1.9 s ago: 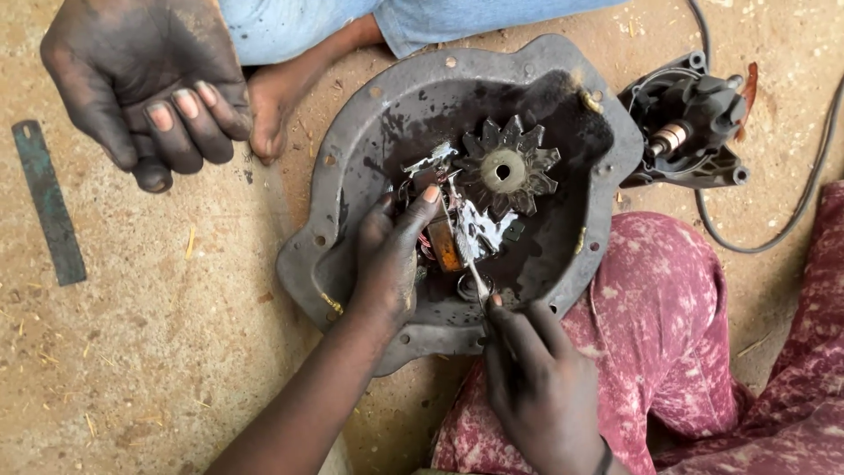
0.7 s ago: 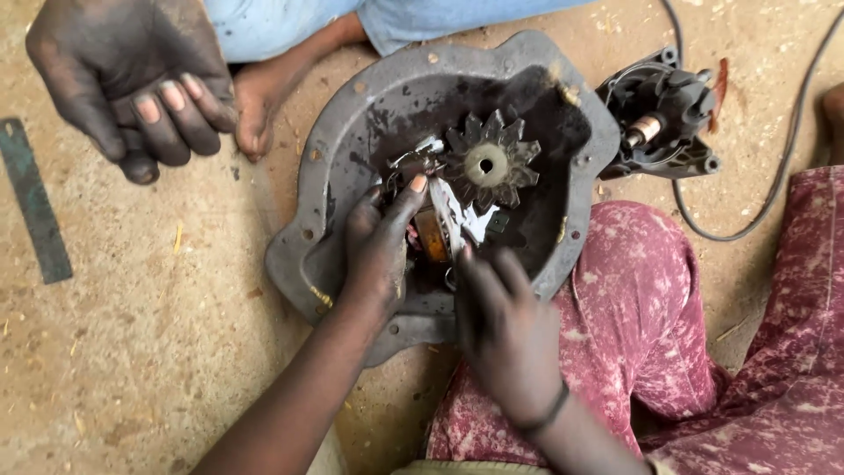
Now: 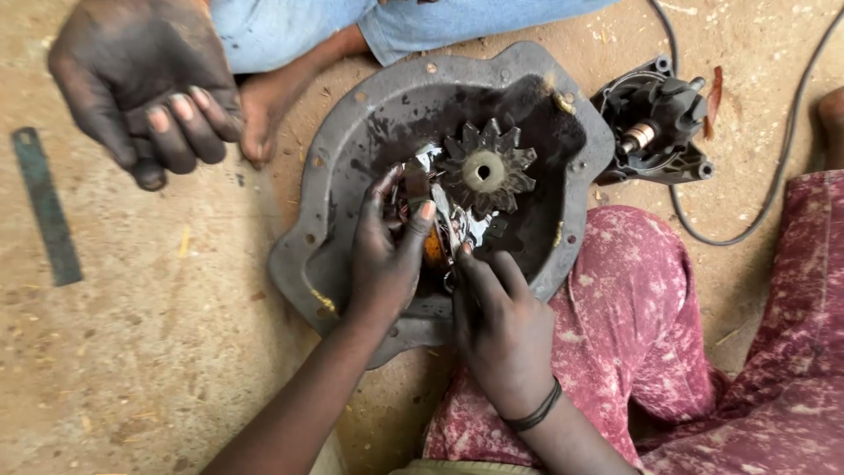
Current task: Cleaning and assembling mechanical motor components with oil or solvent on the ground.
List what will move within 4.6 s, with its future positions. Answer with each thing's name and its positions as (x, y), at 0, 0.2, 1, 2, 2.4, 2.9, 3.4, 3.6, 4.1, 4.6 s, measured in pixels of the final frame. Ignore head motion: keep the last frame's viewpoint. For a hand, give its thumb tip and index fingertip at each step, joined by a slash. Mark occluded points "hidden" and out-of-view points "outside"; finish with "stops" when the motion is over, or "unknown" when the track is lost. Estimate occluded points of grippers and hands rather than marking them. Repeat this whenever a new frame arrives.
toothbrush: (456, 248) (446, 268) (441, 241) (459, 239) (465, 246) (464, 237) (462, 229) (465, 279) (477, 280) (465, 249)
left hand: (429, 206)/(397, 169) (408, 193)/(390, 167) (405, 189)/(396, 172) (430, 204)/(403, 176) (430, 208)/(407, 181) (446, 230)/(413, 176) (443, 224)/(407, 175) (432, 201)/(409, 165) (452, 223)/(409, 165) (449, 219)/(409, 165)
right hand: (461, 287)/(463, 256) (462, 321)/(462, 286) (453, 287)/(452, 254) (471, 288)/(472, 256) (472, 286)/(475, 257) (472, 280)/(474, 253) (470, 274)/(470, 246) (470, 326)/(474, 297) (484, 324)/(485, 288) (470, 299)/(473, 266)

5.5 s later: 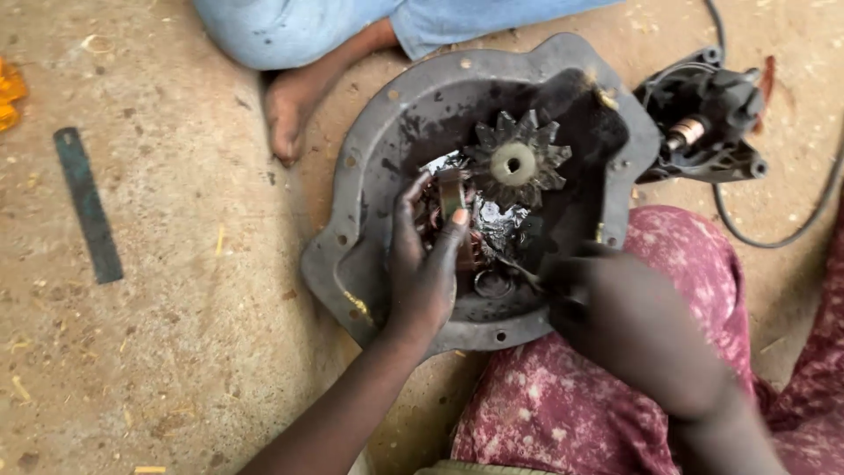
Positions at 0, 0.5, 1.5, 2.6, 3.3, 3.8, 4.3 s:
toothbrush: (517, 269) (493, 261) (489, 247) (516, 235) (514, 212) (516, 213) (529, 207)
left hand: (461, 212)/(429, 176) (459, 217)/(427, 175) (462, 220)/(428, 177) (417, 208)/(411, 185) (421, 210)/(417, 187) stops
right hand: (552, 305)/(543, 288) (504, 315)/(503, 255) (500, 306)/(501, 245) (550, 244)/(549, 262) (525, 207)/(530, 195) (541, 215)/(534, 210) (554, 232)/(556, 219)

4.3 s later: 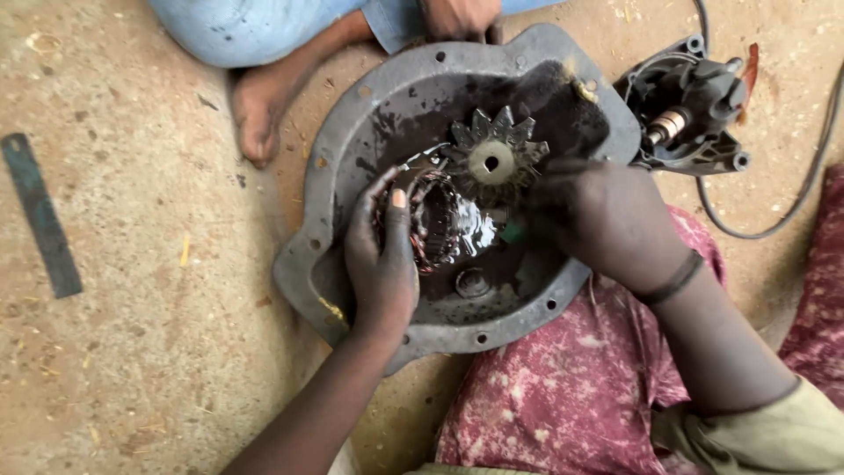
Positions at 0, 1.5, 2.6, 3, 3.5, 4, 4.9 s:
copper-wound stator ring: (426, 218) (428, 218) (432, 216) (438, 203) (433, 215) (442, 211) (416, 211)
toothbrush: (508, 195) (477, 239) (509, 221) (499, 215) (500, 227) (493, 268) (486, 194)
left hand: (397, 194)/(394, 172) (409, 189)/(407, 157) (439, 226)/(391, 179) (447, 187)/(426, 157) (442, 208)/(384, 170) (462, 244)/(400, 169) (428, 198)/(411, 188)
right hand: (533, 221)/(536, 208) (508, 238)/(504, 233) (528, 225)/(527, 217) (528, 217)/(529, 202) (535, 226)/(528, 212) (517, 280)/(508, 270) (513, 193)/(518, 179)

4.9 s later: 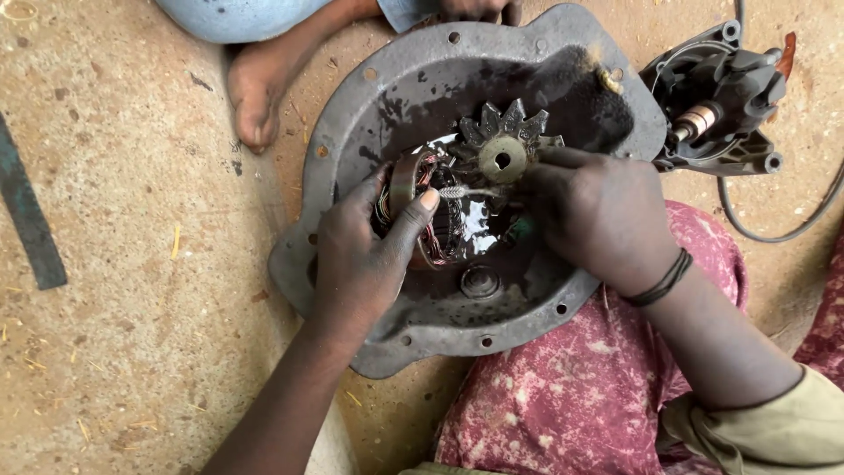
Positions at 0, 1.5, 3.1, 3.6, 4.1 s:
copper-wound stator ring: (421, 210) (434, 219) (435, 181) (341, 185) (416, 167)
toothbrush: (493, 193) (510, 229) (501, 265) stops
left hand: (435, 197)/(416, 184) (438, 205)/(422, 168) (443, 188)/(430, 171) outside (481, 329)/(473, 297)
right hand: (522, 192)/(528, 179) (542, 248)/(534, 235) (185, 200)/(140, 220) outside outside

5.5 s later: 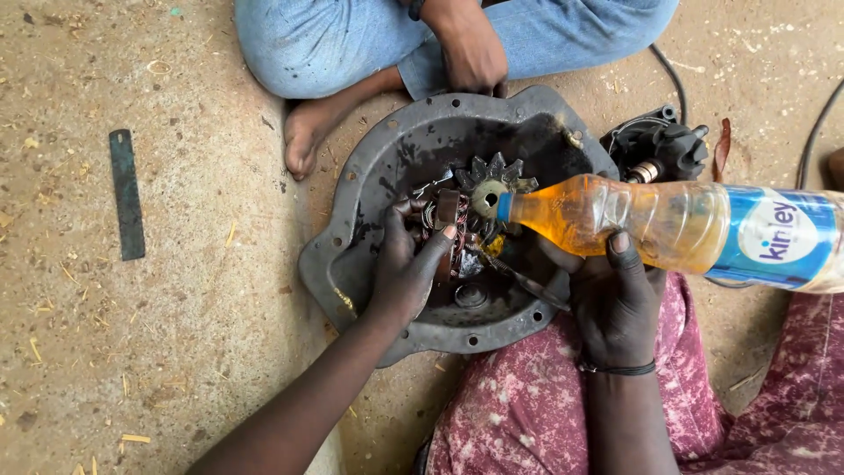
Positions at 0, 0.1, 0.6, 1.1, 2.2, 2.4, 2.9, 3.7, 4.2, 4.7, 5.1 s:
copper-wound stator ring: (448, 232) (446, 232) (450, 233) (455, 243) (469, 265) (468, 263) (475, 263) (456, 243) (453, 242) (457, 234) (451, 225)
Kinley plastic bottle of orange liquid: (686, 228) (680, 228) (679, 235) (700, 247) (682, 277) (676, 280) (664, 290) (672, 244) stops
left hand: (449, 229)/(429, 206) (445, 230)/(428, 206) (450, 230)/(430, 206) (439, 240)/(441, 210) (447, 255)/(467, 216) (440, 248)/(454, 209) (429, 233)/(450, 210) (427, 211)/(420, 211) (447, 224)/(418, 205) (449, 224)/(422, 238) (460, 262)/(404, 194)
right hand: (615, 238)/(629, 193) (609, 238)/(628, 188) (580, 238)/(615, 192) (589, 254)/(627, 197) (575, 287)/(617, 225) (576, 293)/(630, 224) (567, 301)/(639, 212) (557, 269)/(613, 198) (563, 264)/(622, 192) (563, 271)/(627, 194) (568, 273)/(630, 211)

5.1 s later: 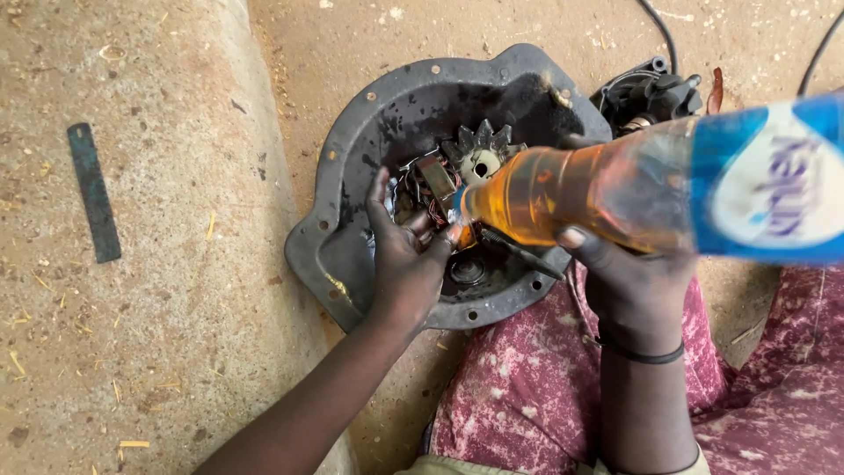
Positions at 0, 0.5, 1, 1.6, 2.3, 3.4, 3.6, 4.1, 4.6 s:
copper-wound stator ring: (439, 202) (453, 198) (458, 211) (462, 215) (463, 218) (468, 227) (466, 226) (467, 223) (482, 228)
Kinley plastic bottle of orange liquid: (666, 187) (673, 197) (670, 204) (666, 227) (679, 208) (704, 216) (703, 216) (723, 208) (718, 198)
left hand: (452, 239)/(387, 174) (457, 237)/(394, 179) (450, 213)/(392, 171) (427, 218)/(393, 164) (413, 207)/(422, 185) (413, 206)/(425, 204) (410, 207)/(429, 205) (415, 218)/(432, 197) (426, 221)/(441, 199)
right hand: (562, 236)/(623, 162) (564, 226)/(642, 155) (559, 230)/(655, 152) (558, 244)/(628, 150) (595, 245)/(670, 150) (585, 254)/(649, 166) (584, 255)/(649, 168) (634, 248)/(706, 161) (611, 217)/(701, 145)

